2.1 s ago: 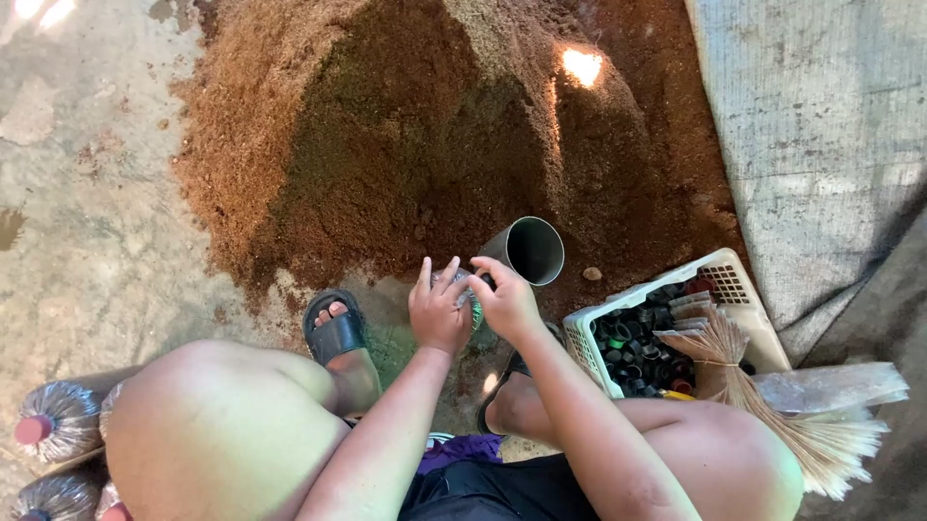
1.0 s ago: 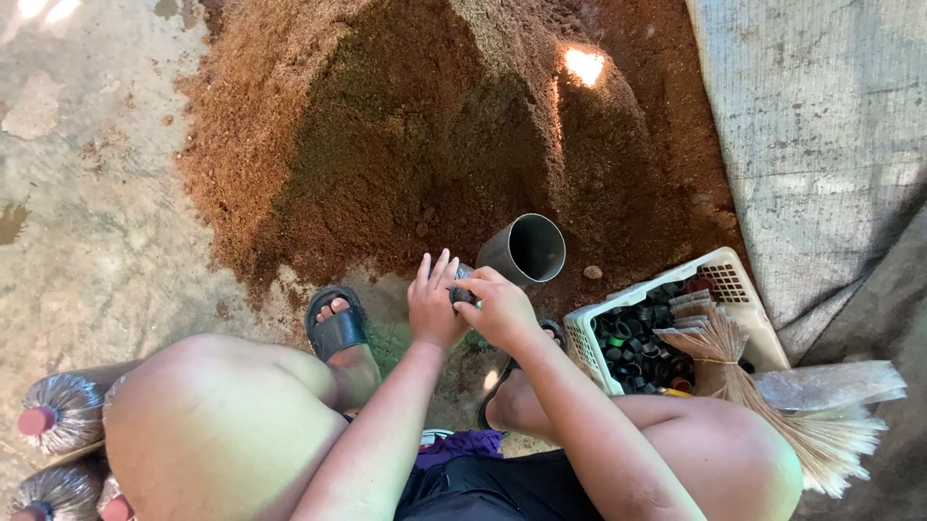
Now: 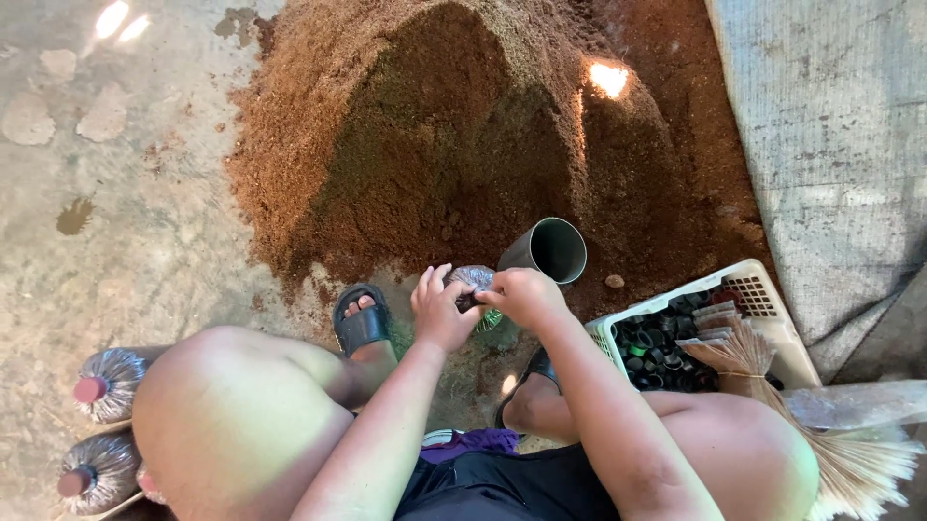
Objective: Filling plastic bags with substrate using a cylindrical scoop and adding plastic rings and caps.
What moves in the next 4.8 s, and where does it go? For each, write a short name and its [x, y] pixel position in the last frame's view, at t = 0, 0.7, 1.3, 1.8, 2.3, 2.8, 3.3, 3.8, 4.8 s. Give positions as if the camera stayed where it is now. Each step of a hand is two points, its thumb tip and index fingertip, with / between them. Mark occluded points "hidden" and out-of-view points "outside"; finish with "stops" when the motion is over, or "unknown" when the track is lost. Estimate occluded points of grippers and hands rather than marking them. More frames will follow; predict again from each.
left hand: [481, 310]/[471, 293] [481, 300]/[476, 288] [483, 301]/[478, 288] [482, 310]/[477, 293] [478, 297]/[482, 286] [488, 301]/[486, 288] [486, 301]/[482, 283] [483, 303]/[478, 281] [484, 300]/[477, 275]
right hand: [485, 299]/[498, 299] [487, 298]/[500, 303] [481, 293]/[506, 301] [482, 299]/[497, 307] [482, 298]/[510, 299] [492, 297]/[507, 310] [492, 295]/[500, 311] [499, 301]/[497, 314] [490, 285]/[488, 279]

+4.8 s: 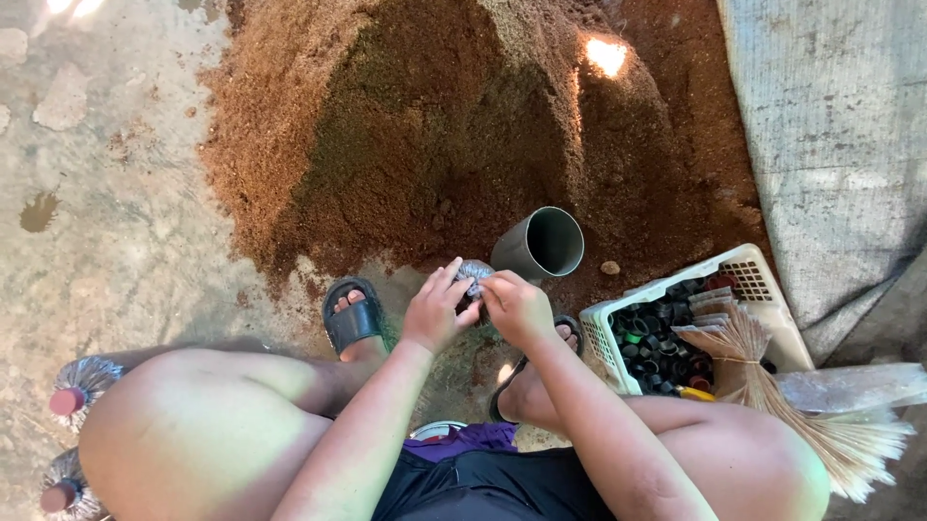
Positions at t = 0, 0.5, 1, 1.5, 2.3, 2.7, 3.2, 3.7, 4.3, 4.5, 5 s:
right hand: [482, 290]/[481, 284] [481, 279]/[482, 284] [485, 277]/[484, 275] [479, 296]/[483, 297] [478, 307]/[483, 299] [481, 305]/[484, 303] [482, 310]/[478, 305] [479, 305]/[485, 310] [475, 309]/[478, 285] stops

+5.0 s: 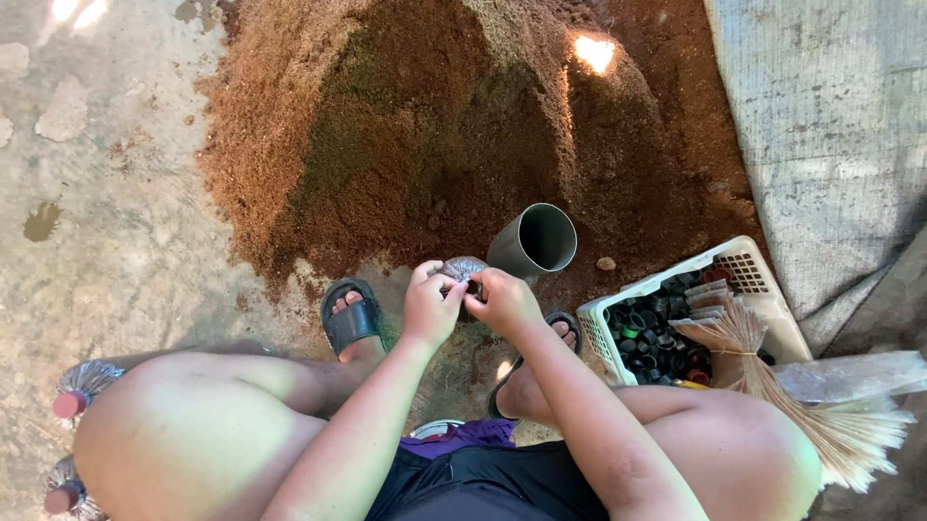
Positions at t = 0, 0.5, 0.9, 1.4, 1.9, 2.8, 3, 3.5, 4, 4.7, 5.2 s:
left hand: [464, 287]/[459, 289] [457, 283]/[449, 292] [446, 284]/[444, 276] [474, 288]/[470, 266] [473, 295]/[470, 269] [477, 298]/[474, 273] [477, 299]/[474, 273] [477, 300]/[471, 274] [471, 295]/[475, 271] [462, 303]/[472, 268] [478, 278]/[446, 250]
right hand: [466, 300]/[472, 279] [464, 300]/[470, 277] [467, 296]/[465, 275] [472, 299]/[470, 272] [476, 310]/[471, 279] [500, 289]/[493, 265] [488, 261]/[487, 274] [468, 280]/[474, 275] [480, 304]/[478, 277] [472, 303]/[474, 281] [476, 280]/[494, 247]

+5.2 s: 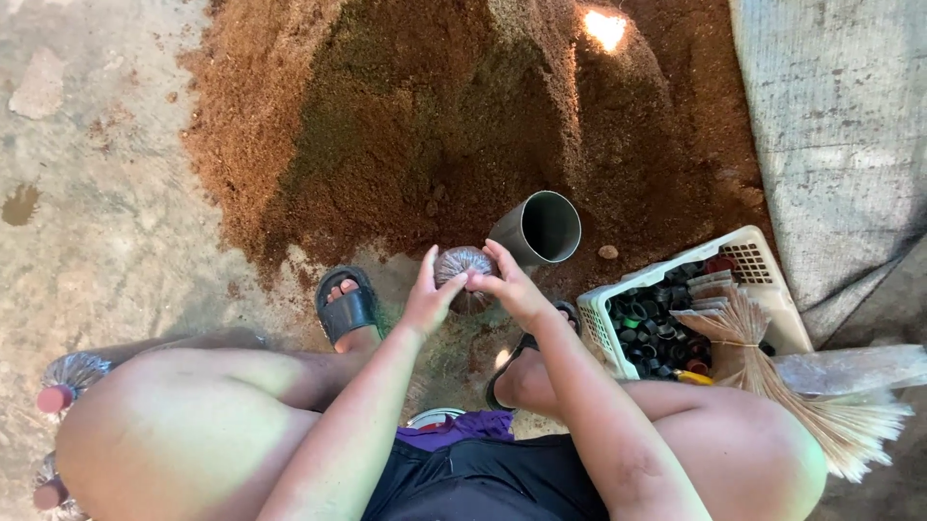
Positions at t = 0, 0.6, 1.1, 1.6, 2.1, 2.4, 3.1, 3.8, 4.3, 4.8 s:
clear plastic bag filled with brown substrate: [465, 276] [465, 279] [465, 276] [464, 279] [470, 282] [478, 297] [470, 306] [459, 289] [454, 294] [451, 284]
pink plastic cap: [471, 278] [469, 283] [471, 279] [471, 284] [473, 274] [470, 214] [466, 215] [457, 201] [461, 255] [454, 280]
left hand: [475, 275]/[442, 243] [478, 277]/[449, 252] [480, 275]/[440, 253] [479, 276]/[443, 255] [438, 253]/[450, 253] [435, 278]/[452, 274] [422, 267]/[456, 273] [423, 253]/[440, 258] [424, 253]/[432, 254] [425, 264]/[424, 268]
right hand: [472, 277]/[492, 241] [471, 279]/[486, 246] [482, 270]/[492, 246] [493, 267]/[491, 247] [461, 331]/[484, 272] [520, 261]/[505, 259] [520, 257]/[481, 272] [482, 266]/[479, 248] [482, 268]/[487, 261] [465, 271]/[480, 261]

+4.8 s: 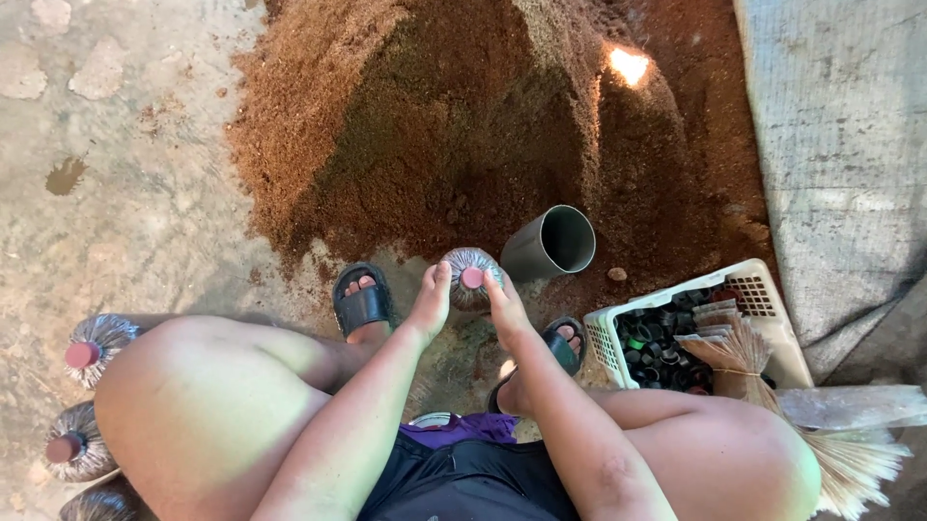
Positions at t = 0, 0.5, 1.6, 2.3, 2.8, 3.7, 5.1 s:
clear plastic bag filled with brown substrate: [469, 279] [465, 287] [477, 261] outside outside outside [178, 494]
pink plastic cap: [472, 276] [470, 292] [501, 258] outside outside outside [183, 492]
left hand: [448, 257]/[443, 264] [482, 287]/[444, 264] [495, 324]/[436, 242] outside outside outside [212, 504]/[158, 519]
right hand: [486, 266]/[497, 262] [473, 281]/[484, 262] [518, 213]/[513, 224] outside outside outside/[147, 515] [61, 499]/[45, 471]

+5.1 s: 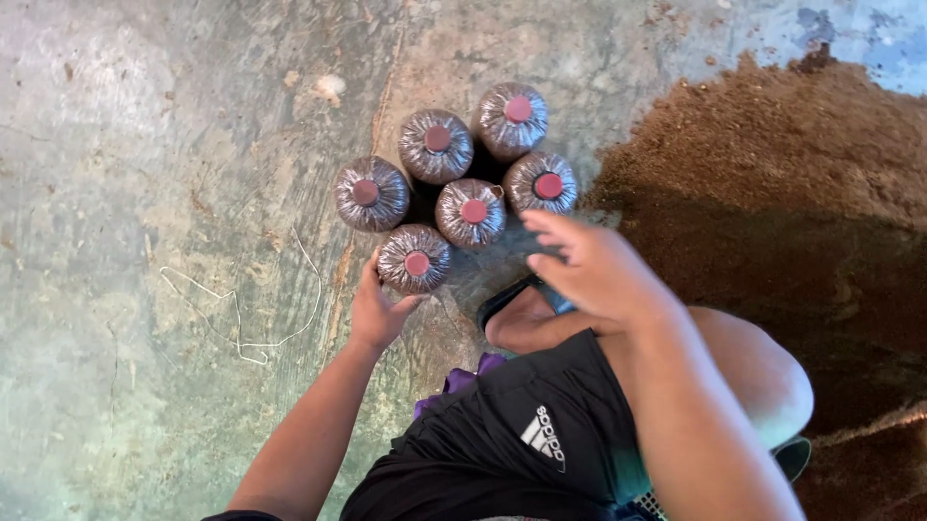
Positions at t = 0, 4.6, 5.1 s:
right hand: [537, 262]/[523, 211] outside outside

